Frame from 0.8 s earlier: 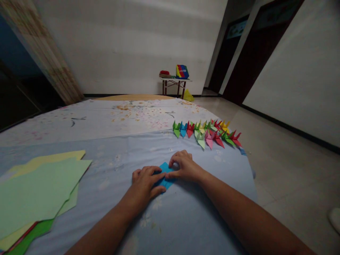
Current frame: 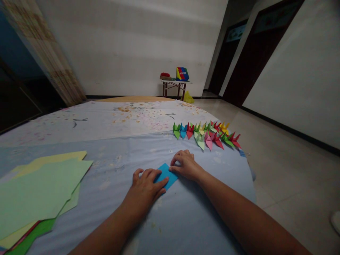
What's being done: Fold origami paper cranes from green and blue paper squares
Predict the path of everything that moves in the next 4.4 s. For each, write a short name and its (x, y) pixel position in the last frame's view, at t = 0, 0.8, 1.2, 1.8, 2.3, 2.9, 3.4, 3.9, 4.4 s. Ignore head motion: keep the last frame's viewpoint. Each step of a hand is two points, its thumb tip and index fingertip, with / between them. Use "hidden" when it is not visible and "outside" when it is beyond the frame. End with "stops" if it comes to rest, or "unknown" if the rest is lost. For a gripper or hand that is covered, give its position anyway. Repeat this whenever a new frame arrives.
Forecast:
left hand: (163, 189)/(169, 181) (166, 198)/(168, 194) (168, 199)/(170, 191) (149, 179)/(155, 170) (147, 181)/(156, 174) (151, 178)/(159, 178) (153, 177)/(158, 178) (155, 176)/(156, 173) (157, 184)/(163, 180)
right hand: (170, 170)/(172, 166) (168, 166)/(170, 168) (166, 170)/(166, 163) (166, 176)/(164, 173) (165, 177)/(163, 173) (166, 182)/(162, 174) (167, 190)/(163, 174) (167, 189)/(163, 173) (168, 186)/(163, 176)

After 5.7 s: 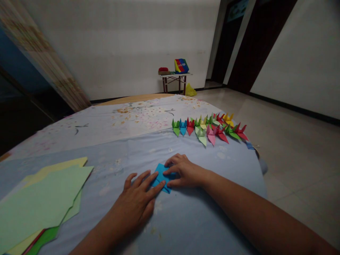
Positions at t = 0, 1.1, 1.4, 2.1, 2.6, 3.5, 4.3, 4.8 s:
left hand: (148, 199)/(166, 184) (151, 200)/(167, 185) (150, 200)/(168, 185) (150, 200)/(167, 185) (151, 200)/(169, 185) (150, 203)/(167, 185) (148, 199)/(161, 180) (149, 196)/(157, 178)
right hand: (168, 188)/(163, 176) (169, 186)/(165, 179) (167, 190)/(164, 179) (166, 188)/(164, 178) (169, 199)/(163, 173) (169, 190)/(165, 184) (164, 194)/(161, 184) (164, 194)/(161, 184)

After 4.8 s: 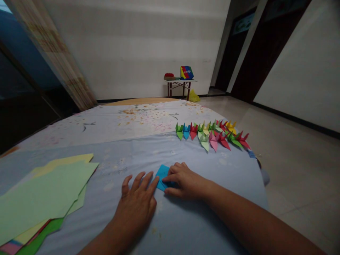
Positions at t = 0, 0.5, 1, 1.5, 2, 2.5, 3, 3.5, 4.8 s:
blue folded origami paper: (163, 177) (163, 178) (163, 177) (163, 178) (165, 180) (165, 179) (164, 183) (166, 183) (167, 185)
left hand: (151, 196)/(159, 179) (148, 192)/(159, 178) (151, 194)/(160, 182) (152, 194)/(160, 182) (152, 194)/(160, 181) (153, 184)/(158, 178) (154, 181)/(155, 169) (157, 177)/(158, 167) (160, 178)/(160, 178)
right hand: (166, 195)/(163, 185) (166, 195)/(163, 184) (165, 202)/(166, 189) (164, 204)/(164, 187) (167, 182)/(166, 175) (167, 178)/(168, 169) (165, 180)/(163, 169) (167, 176)/(165, 172) (167, 176)/(167, 174)

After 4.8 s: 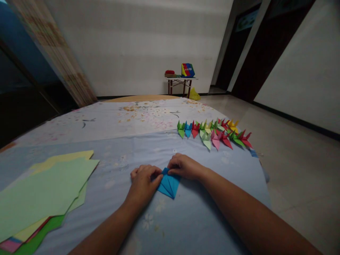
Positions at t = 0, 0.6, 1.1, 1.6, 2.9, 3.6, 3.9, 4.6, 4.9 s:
left hand: (161, 176)/(162, 176) (161, 177)/(163, 175) (160, 178)/(164, 178) (161, 181)/(166, 181) (163, 177)/(164, 180) (161, 183)/(166, 183) (160, 185)/(166, 181) (155, 186)/(166, 178) (154, 186)/(167, 176)
right hand: (169, 174)/(169, 172) (172, 173)/(168, 173) (174, 173)/(168, 175) (175, 175)/(167, 176) (170, 173)/(168, 174) (173, 177)/(167, 177) (175, 178)/(166, 176) (178, 171)/(173, 173) (171, 178)/(165, 178)

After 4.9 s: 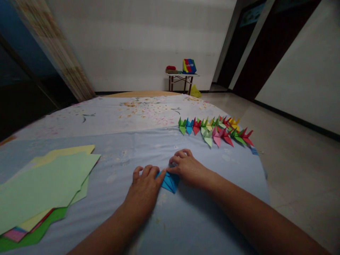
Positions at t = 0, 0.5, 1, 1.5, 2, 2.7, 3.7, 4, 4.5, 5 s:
blue folded origami paper: (170, 181) (170, 180) (168, 180) (168, 176) (164, 173) (164, 165) (164, 158) (163, 159) (164, 159) (165, 158)
left hand: (155, 181)/(168, 172) (153, 184)/(165, 173) (154, 172)/(160, 162) (163, 174)/(164, 168) (161, 164)/(163, 166) (160, 153)/(161, 159) (162, 158)/(162, 156) (158, 157)/(158, 152) (160, 158)/(159, 152) (162, 157)/(160, 149)
right hand: (172, 174)/(166, 173) (178, 170)/(173, 172) (174, 171)/(168, 165) (171, 164)/(168, 163) (167, 160)/(166, 156) (169, 160)/(164, 151) (173, 156)/(171, 154) (170, 168)/(167, 155) (170, 163)/(168, 161) (172, 159)/(170, 158)

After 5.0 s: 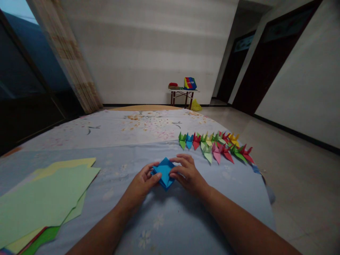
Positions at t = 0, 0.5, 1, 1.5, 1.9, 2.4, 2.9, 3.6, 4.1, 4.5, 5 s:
blue folded origami paper: (165, 174) (164, 173) (164, 174) (165, 175) (167, 177) (162, 177) (162, 176) (169, 190) (165, 185) (169, 189) (163, 183)
left hand: (162, 173)/(160, 164) (162, 176)/(160, 165) (164, 180)/(161, 166) (165, 182)/(161, 167) (167, 186)/(163, 167) (165, 178)/(159, 166) (165, 182)/(157, 166) (167, 184)/(166, 178) (164, 176)/(162, 176) (168, 181)/(167, 180) (162, 173)/(161, 176)
right hand: (171, 175)/(170, 174) (171, 178)/(169, 179) (172, 181)/(171, 180) (173, 183)/(172, 183) (177, 174)/(175, 175) (171, 183)/(169, 181) (167, 191)/(166, 181) (177, 170)/(175, 172) (170, 178)/(170, 166) (169, 179)/(167, 177) (170, 172)/(170, 171)

